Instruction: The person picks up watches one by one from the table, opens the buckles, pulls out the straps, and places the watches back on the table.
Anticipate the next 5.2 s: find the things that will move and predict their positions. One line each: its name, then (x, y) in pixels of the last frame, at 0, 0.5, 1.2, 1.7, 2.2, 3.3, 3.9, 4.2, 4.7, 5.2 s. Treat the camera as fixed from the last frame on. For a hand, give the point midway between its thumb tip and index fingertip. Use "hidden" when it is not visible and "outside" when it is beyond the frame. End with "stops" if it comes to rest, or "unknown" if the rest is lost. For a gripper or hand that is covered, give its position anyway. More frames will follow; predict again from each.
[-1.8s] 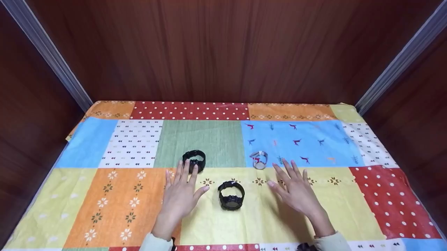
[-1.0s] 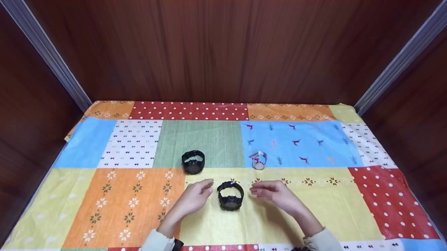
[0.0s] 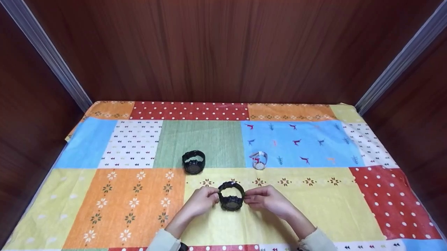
black digital wristwatch: (231, 199) (231, 198) (233, 176) (233, 166) (234, 163) stops
left hand: (222, 191) (222, 190) (223, 169) (224, 157) (225, 154) (225, 152) (228, 154) (230, 155) (232, 157) (236, 155)
right hand: (250, 193) (250, 193) (253, 171) (253, 160) (254, 157) (252, 155) (250, 154) (250, 156) (245, 155) (245, 156)

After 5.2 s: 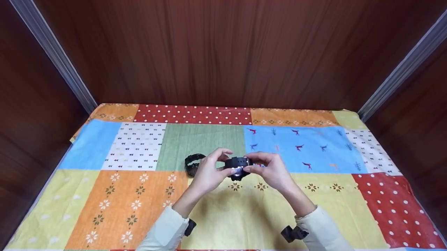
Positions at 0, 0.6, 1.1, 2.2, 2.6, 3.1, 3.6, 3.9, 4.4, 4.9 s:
left hand: (238, 160) (242, 161) (241, 162) (237, 163) (235, 163) (235, 163) (237, 165) stops

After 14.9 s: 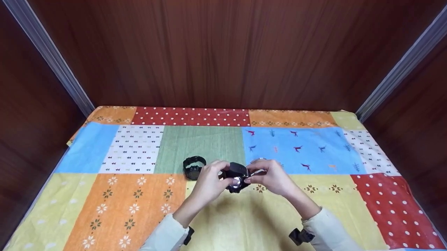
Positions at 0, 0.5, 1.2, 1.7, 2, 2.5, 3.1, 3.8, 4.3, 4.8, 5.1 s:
right hand: (247, 173) (248, 174) (247, 174) (248, 173) (250, 174) (251, 174) (250, 172) (253, 171) stops

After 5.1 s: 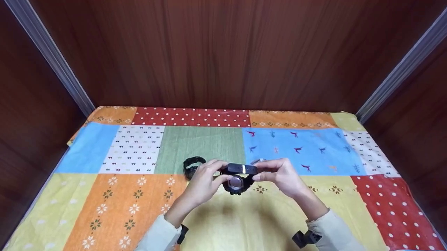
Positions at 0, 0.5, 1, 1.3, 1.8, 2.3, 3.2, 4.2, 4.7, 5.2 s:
left hand: (235, 169) (234, 169) (233, 170) (231, 170) (229, 170) (229, 170) (228, 170) (227, 171) (227, 171) (223, 166)
right hand: (254, 171) (253, 170) (254, 171) (255, 170) (255, 169) (257, 168) (258, 167) (256, 169) (257, 169) (259, 163)

